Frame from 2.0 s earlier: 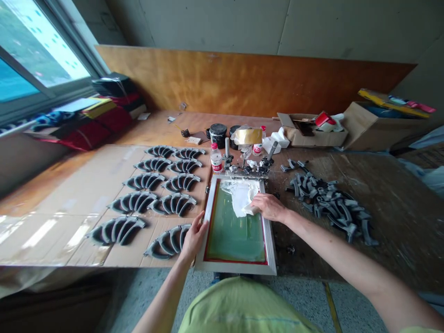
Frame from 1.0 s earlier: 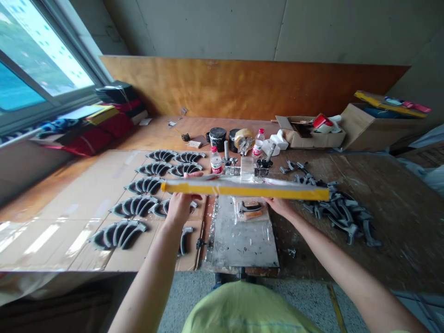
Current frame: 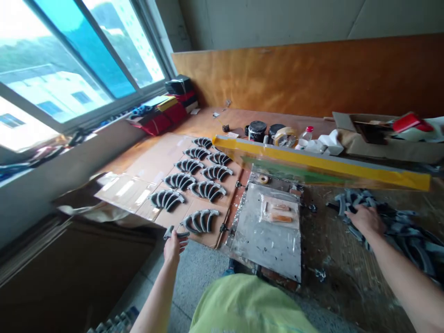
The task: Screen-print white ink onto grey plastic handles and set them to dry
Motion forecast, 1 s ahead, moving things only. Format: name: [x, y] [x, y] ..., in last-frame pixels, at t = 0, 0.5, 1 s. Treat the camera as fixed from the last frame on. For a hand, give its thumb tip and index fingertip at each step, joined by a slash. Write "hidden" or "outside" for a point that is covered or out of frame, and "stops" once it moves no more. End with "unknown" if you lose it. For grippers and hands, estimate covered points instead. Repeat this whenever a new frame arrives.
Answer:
grey plastic handle: [175, 234] [182, 225] [182, 222]
grey plastic handle: [352, 211] [358, 212] [292, 213]
left hand: [176, 230]/[185, 235] [185, 225]/[185, 238] [212, 223]/[200, 220]
right hand: [343, 208]/[352, 213] [357, 210]/[364, 211] [291, 216]/[289, 213]

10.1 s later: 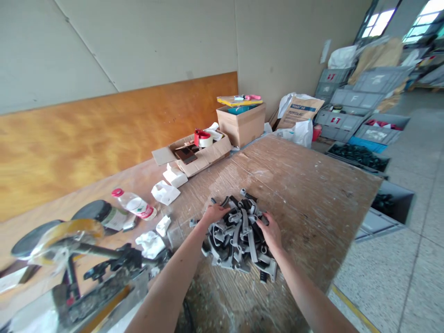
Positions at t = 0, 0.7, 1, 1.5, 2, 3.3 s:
screen printing frame: [83, 314] [83, 314] [83, 314] [92, 293] outside outside
small squeegee: [38, 329] [38, 329] [38, 329] [38, 329] [38, 329] outside
pile of grey handles: [237, 236] [230, 278] [220, 288] outside stops
left hand: [231, 209]/[225, 218] [224, 233]/[225, 231] outside/[165, 330] unknown

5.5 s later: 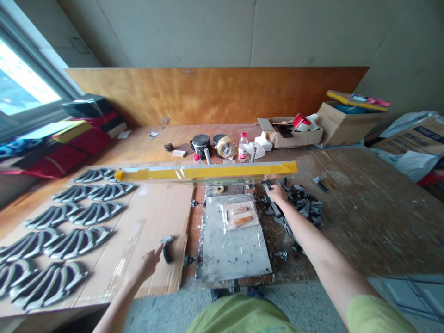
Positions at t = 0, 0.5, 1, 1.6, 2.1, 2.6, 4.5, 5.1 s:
screen printing frame: [212, 173] [223, 170] [229, 235] [230, 235] [230, 236] [230, 183] [230, 224] [229, 235]
small squeegee: hidden hidden [226, 188] [230, 218] [223, 200] [221, 176] [221, 176] [224, 215]
grey plastic handle: [166, 249] [134, 263] stops
grey plastic handle: [268, 189] [234, 219] hidden hidden hidden [154, 255] stops
left hand: [166, 246]/[159, 259] [157, 178]/[174, 190] [193, 239]/[189, 229] [193, 240]/[193, 233] [192, 239]/[191, 230] [164, 186]/[177, 191] [168, 214]/[182, 215] [194, 241]/[193, 233]
right hand: [269, 192]/[269, 190] [237, 220]/[232, 216] [237, 192]/[233, 180] [246, 214]/[241, 220] [232, 205]/[224, 196] [248, 199]/[249, 194] [253, 201]/[248, 196] [243, 212]/[237, 217]

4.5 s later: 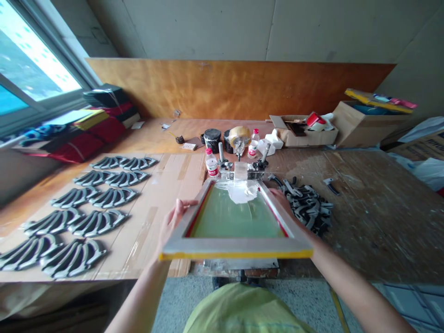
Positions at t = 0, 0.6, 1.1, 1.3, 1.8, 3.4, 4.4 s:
screen printing frame: [237, 217] [236, 228] [235, 229] [236, 229] [240, 169] [236, 165] [237, 226]
small squeegee: [241, 172] [240, 206] [243, 215] [239, 188] hidden hidden [242, 174]
left hand: [185, 202]/[196, 205] [204, 230]/[202, 223] [205, 230]/[203, 223] [203, 228]/[200, 220] [181, 169]/[193, 175] [159, 221]/[164, 228] [189, 209]/[198, 210]
right hand: [263, 197]/[257, 192] [252, 207]/[246, 211] [249, 213]/[243, 216] [241, 194]/[234, 182] [257, 198]/[258, 195] [276, 212]/[270, 209] unknown

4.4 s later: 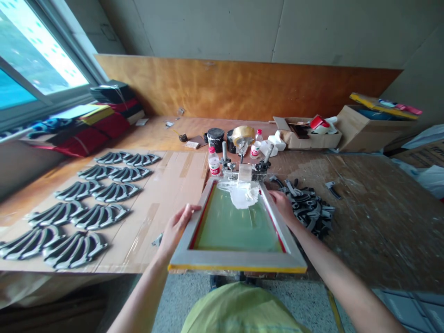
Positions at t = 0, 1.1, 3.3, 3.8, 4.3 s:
screen printing frame: [237, 225] [235, 228] [226, 180] stops
small squeegee: [245, 174] [245, 212] [240, 168] stops
left hand: [192, 206]/[200, 207] [205, 226]/[204, 220] unknown

